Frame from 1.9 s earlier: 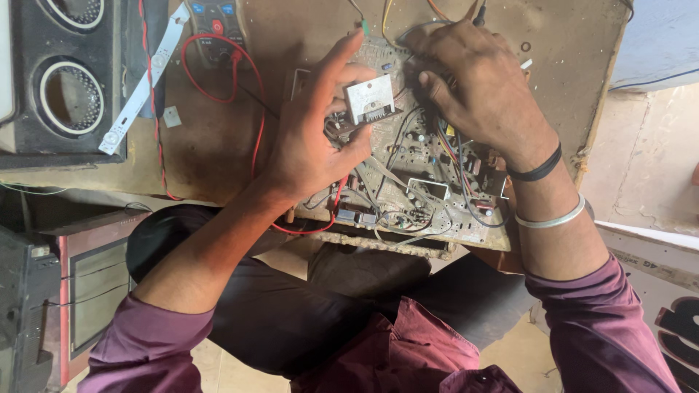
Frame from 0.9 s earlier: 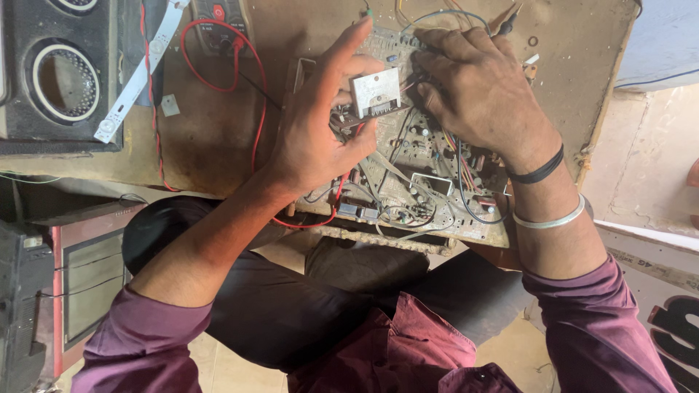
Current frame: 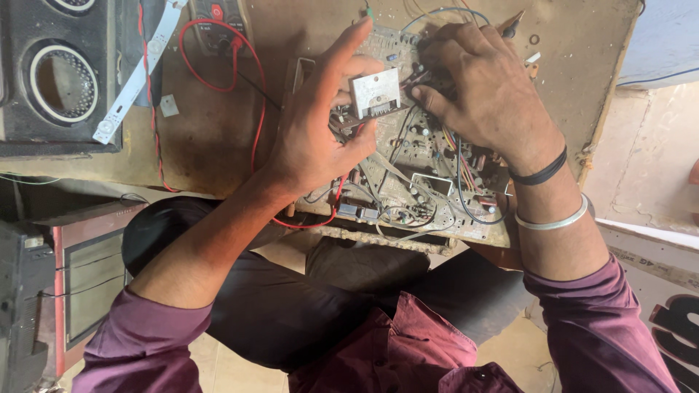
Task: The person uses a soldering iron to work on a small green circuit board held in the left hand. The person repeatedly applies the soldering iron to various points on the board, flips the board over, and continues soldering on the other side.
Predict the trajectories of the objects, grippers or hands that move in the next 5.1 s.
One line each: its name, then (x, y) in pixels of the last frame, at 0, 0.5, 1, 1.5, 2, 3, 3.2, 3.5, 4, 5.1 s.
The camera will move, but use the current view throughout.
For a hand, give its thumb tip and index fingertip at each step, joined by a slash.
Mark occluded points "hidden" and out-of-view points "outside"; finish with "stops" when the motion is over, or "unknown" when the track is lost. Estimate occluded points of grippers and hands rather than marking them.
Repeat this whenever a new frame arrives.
small green circuit board with metal heat sink: (375, 98) (374, 99) (375, 98) (379, 102) (380, 109) (382, 83) (386, 83) (388, 77) (390, 85) (381, 93)
left hand: (372, 126)/(354, 33) (372, 126)/(355, 32) (373, 125)/(357, 32) (376, 126)/(364, 35) (378, 131)/(364, 28) (378, 113)/(342, 5) (382, 113)/(349, 8) (382, 107)/(350, 19) (389, 114)/(380, 53) (388, 123)/(360, 22)
right hand: (415, 91)/(427, 53) (413, 97)/(427, 51) (414, 106)/(421, 59) (440, 58)/(441, 35) (407, 41)/(412, 33) (421, 101)/(422, 96) (412, 114)/(412, 103) (412, 112)/(417, 101) (431, 82)/(439, 74) (430, 106)/(439, 99)

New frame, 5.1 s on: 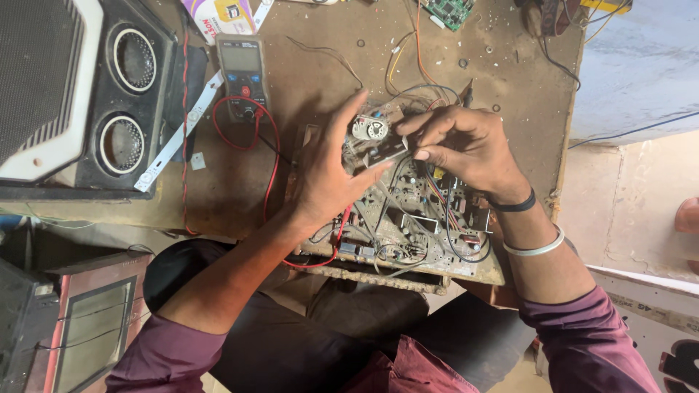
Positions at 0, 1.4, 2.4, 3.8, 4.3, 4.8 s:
small green circuit board with metal heat sink: (378, 144) (383, 139) (379, 143) (381, 141) (381, 138) (397, 129)
left hand: (384, 168)/(361, 94) (388, 163)/(373, 116) (359, 140)/(357, 167) (377, 157)/(375, 141) (374, 174)/(369, 106) (364, 168)/(372, 106)
right hand: (418, 153)/(424, 148) (417, 151)/(422, 145) (420, 134)/(422, 129) (418, 135)/(417, 120) (413, 141)/(414, 131) (426, 117)/(429, 122)

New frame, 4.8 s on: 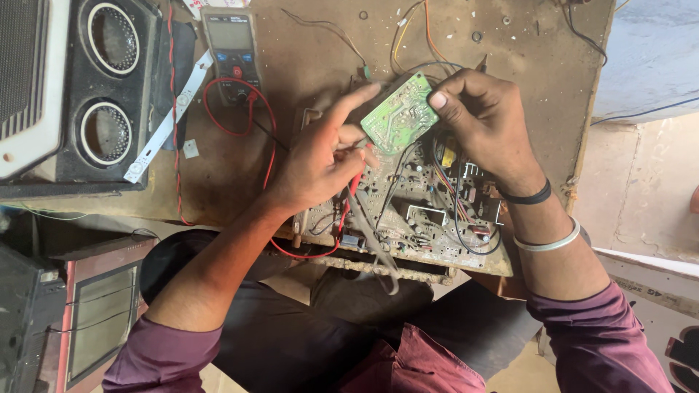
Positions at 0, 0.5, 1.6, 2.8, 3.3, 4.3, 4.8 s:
small green circuit board with metal heat sink: (400, 114) (399, 114) (393, 123) (392, 127) (392, 120) (391, 115) (389, 115)
thin black wire: (401, 159) (401, 162) (390, 186) (389, 185) (390, 181) (398, 179) (397, 173)
left hand: (365, 156)/(373, 88) (366, 147)/(375, 85) (375, 156)/(386, 91) (373, 156)/(379, 102) (369, 158)/(385, 96) (369, 148)/(384, 86) (371, 149)/(372, 72)
right hand: (431, 100)/(435, 105) (433, 97)/(442, 124) (398, 168)/(407, 89) (398, 167)/(407, 100) (396, 165)/(409, 90) (398, 159)/(409, 81) (396, 157)/(407, 79)

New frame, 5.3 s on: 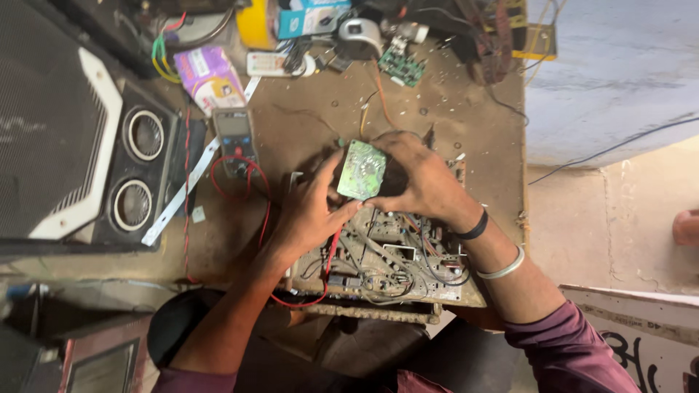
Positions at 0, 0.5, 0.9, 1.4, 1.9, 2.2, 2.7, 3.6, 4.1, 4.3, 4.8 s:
small green circuit board with metal heat sink: (363, 171) (359, 180) (362, 180) (354, 194) (349, 194) (348, 198) (350, 194) (340, 190) stops
thin black wire: (371, 222) (365, 227) (363, 229) (359, 236) (352, 233) (352, 233) (352, 233) (352, 233) (360, 215) (362, 211) (364, 209)
left hand: (358, 208)/(341, 150) (357, 211)/(338, 146) (358, 209)/(342, 150) (360, 218)/(348, 158) (356, 213)/(339, 167) (351, 214)/(337, 169) (354, 213)/(338, 168) (360, 223)/(328, 160) stops
right hand: (371, 206)/(374, 144) (368, 214)/(370, 153) (371, 215)/(373, 152) (369, 224)/(359, 164) (367, 225)/(357, 159) (370, 230)/(360, 159) (368, 227)/(358, 161) (369, 206)/(367, 148) (376, 187)/(372, 179) stops

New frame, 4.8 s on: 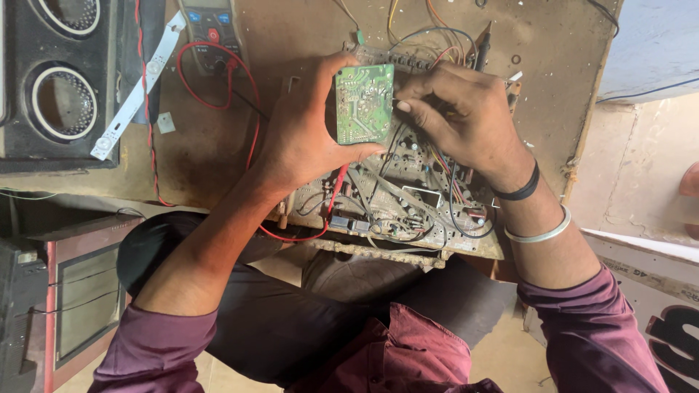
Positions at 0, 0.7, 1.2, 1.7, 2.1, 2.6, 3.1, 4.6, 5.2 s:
thin black wire: (395, 140) (392, 141) (395, 145) (394, 147) (392, 152) (378, 165) (380, 159) (385, 154) (386, 153)
left hand: (380, 152)/(353, 59) (374, 153)/(355, 63) (377, 153)/(358, 63) (378, 152)/(357, 64) (378, 153)/(356, 67) (375, 152)/(349, 66) (373, 148)/(342, 52) (366, 146)/(344, 54) (373, 146)/(351, 52)
right hand: (404, 106)/(409, 96) (403, 114)/(408, 105) (404, 111)/(408, 103) (403, 116)/(411, 108) (400, 129)/(404, 125) (396, 140)/(397, 129) (395, 132)/(397, 120) (402, 115)/(408, 107) (398, 123)/(401, 110)

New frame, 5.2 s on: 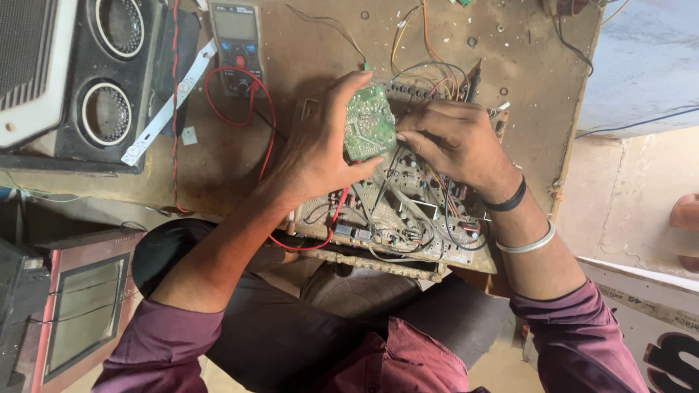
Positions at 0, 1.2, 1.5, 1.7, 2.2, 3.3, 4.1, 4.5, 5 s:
small green circuit board with metal heat sink: (369, 121) (370, 131) (366, 127) (366, 129) (371, 133) (373, 122) (367, 109) (363, 105) (362, 103)
thin black wire: (391, 164) (375, 181) (373, 179) (378, 176) (383, 169) (392, 159) (389, 164) (388, 168) (387, 170)
left hand: (378, 160)/(361, 75) (374, 169)/(361, 92) (373, 168)/(354, 87) (373, 169)/(353, 89) (374, 166)/(365, 96) (375, 167)/(364, 82) (376, 157)/(346, 66) (377, 151)/(339, 64) (377, 151)/(338, 62)
right hand: (401, 139)/(404, 128) (415, 134)/(423, 123) (420, 130)/(423, 115) (417, 121)/(422, 99) (395, 134)/(403, 88) (404, 121)/(412, 74) (394, 137)/(393, 100) (391, 145)/(390, 85) (392, 150)/(390, 83)

